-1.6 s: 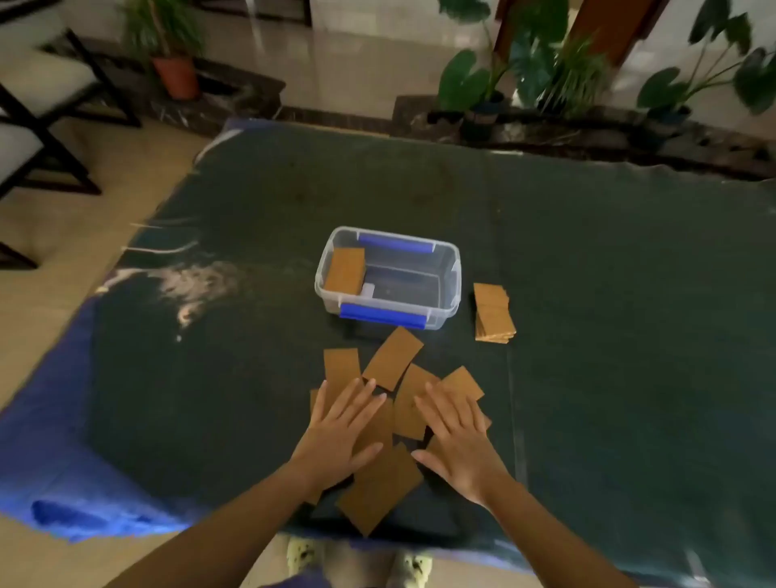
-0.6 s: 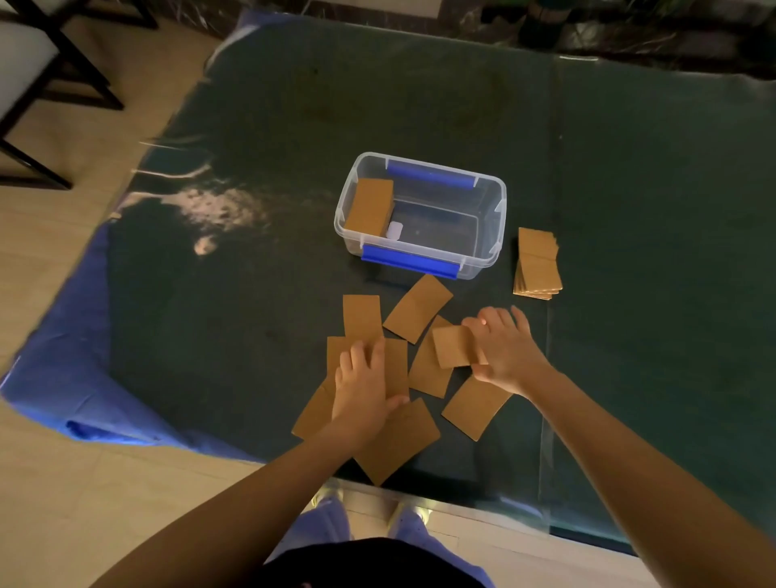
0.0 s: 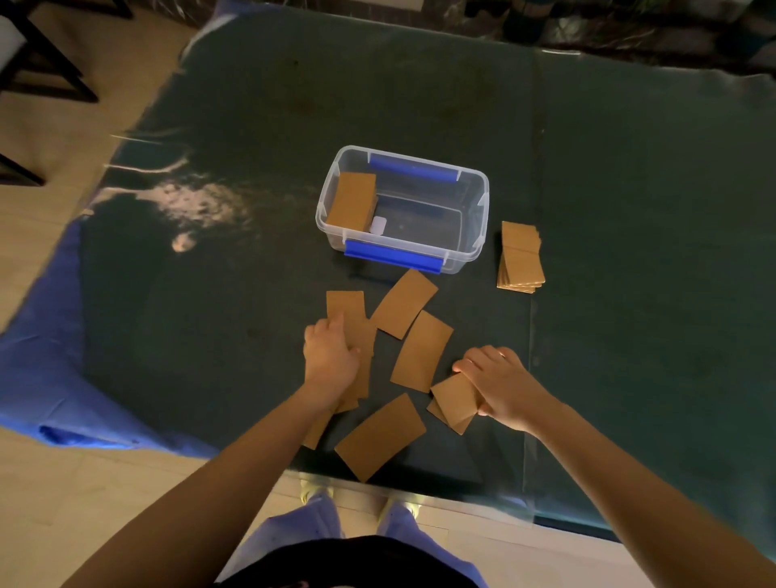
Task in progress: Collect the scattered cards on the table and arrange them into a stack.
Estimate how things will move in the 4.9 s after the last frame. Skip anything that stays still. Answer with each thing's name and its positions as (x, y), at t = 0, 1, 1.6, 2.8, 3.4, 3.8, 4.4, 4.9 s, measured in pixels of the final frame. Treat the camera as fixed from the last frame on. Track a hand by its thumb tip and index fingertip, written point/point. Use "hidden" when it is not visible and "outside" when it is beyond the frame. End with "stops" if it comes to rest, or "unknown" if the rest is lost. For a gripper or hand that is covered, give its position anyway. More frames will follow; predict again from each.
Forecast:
brown cardboard card: (457, 396) (418, 377) (388, 449) (439, 357) hidden hidden hidden hidden
brown cardboard card: (404, 303) (404, 303) (404, 303) (413, 287) hidden hidden hidden hidden
bunch of brown cardboard cards: (348, 358) (321, 390) (355, 393) (403, 326) (393, 372) (453, 303) (537, 230) hidden
left hand: (353, 343)/(334, 308) (317, 366)/(295, 352) (358, 377)/(324, 353) (415, 312)/(387, 283) (395, 316)/(406, 325) (450, 279)/(438, 275) (528, 234)/(503, 222) (528, 246)/(493, 234)
right hand: (470, 406)/(451, 364) (433, 361)/(411, 343) (407, 431)/(387, 401) (458, 344)/(433, 327) (388, 348)/(370, 310) (471, 294)/(472, 294) (546, 246)/(545, 249) (538, 254)/(530, 262)

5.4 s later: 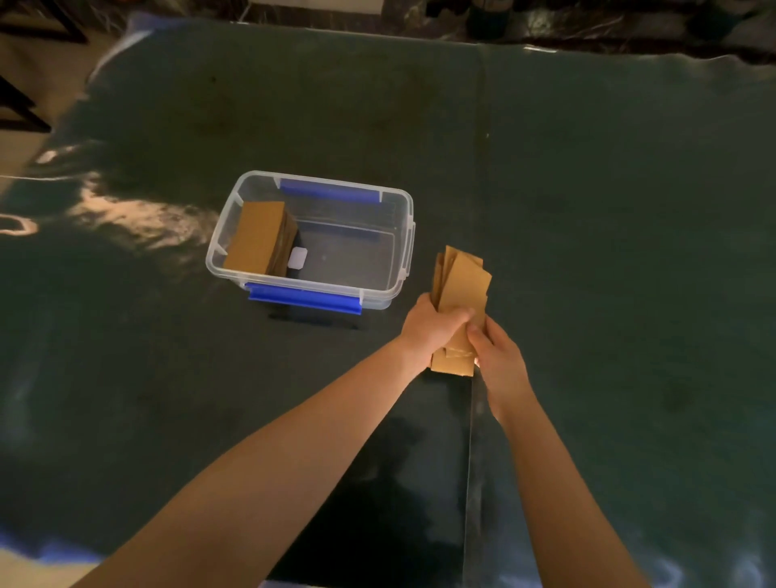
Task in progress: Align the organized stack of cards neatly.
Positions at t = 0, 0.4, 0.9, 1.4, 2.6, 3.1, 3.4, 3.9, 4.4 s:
stack of brown cardboard cards: (458, 310) (402, 366) (305, 356) (309, 372) (322, 372) stops
left hand: (473, 306)/(443, 297) (414, 379)/(388, 343) (300, 392)/(276, 337) (315, 412)/(277, 341) (318, 395)/(314, 340) (311, 413)/(298, 352) (312, 406)/(298, 353) (312, 408)/(298, 351) (311, 408)/(298, 361)
right hand: (470, 324)/(467, 312) (395, 390)/(406, 356) (297, 390)/(325, 325) (290, 410)/(315, 360) (323, 363)/(342, 328) (348, 356)/(339, 339) (377, 351)/(345, 335) (366, 359)/(352, 334) (388, 357)/(363, 334)

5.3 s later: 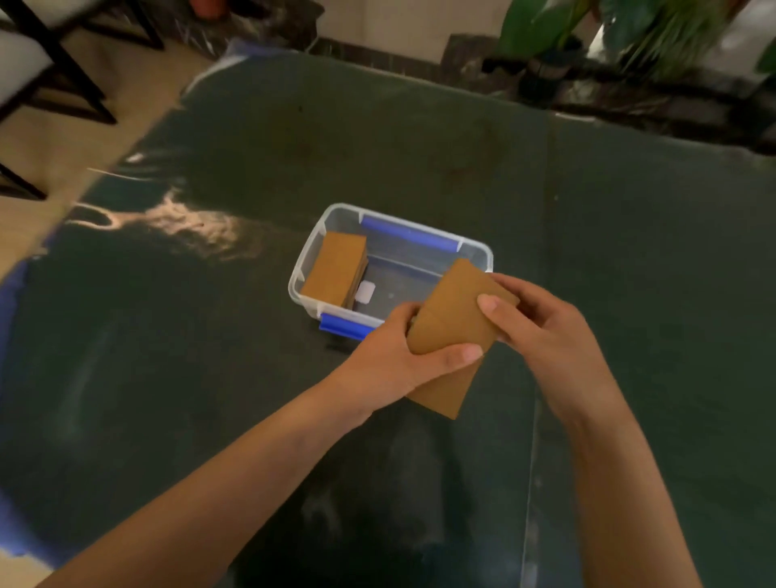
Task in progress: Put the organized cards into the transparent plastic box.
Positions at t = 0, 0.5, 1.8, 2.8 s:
stack of brown cardboard cards: (458, 333) (441, 270) (452, 307) (452, 307)
left hand: (482, 340)/(448, 295) (443, 245)/(425, 249) (465, 304)/(444, 296) (464, 315)/(436, 288)
right hand: (481, 295)/(475, 274) (507, 253)/(509, 254) (490, 295)/(489, 283) (492, 293)/(513, 281)

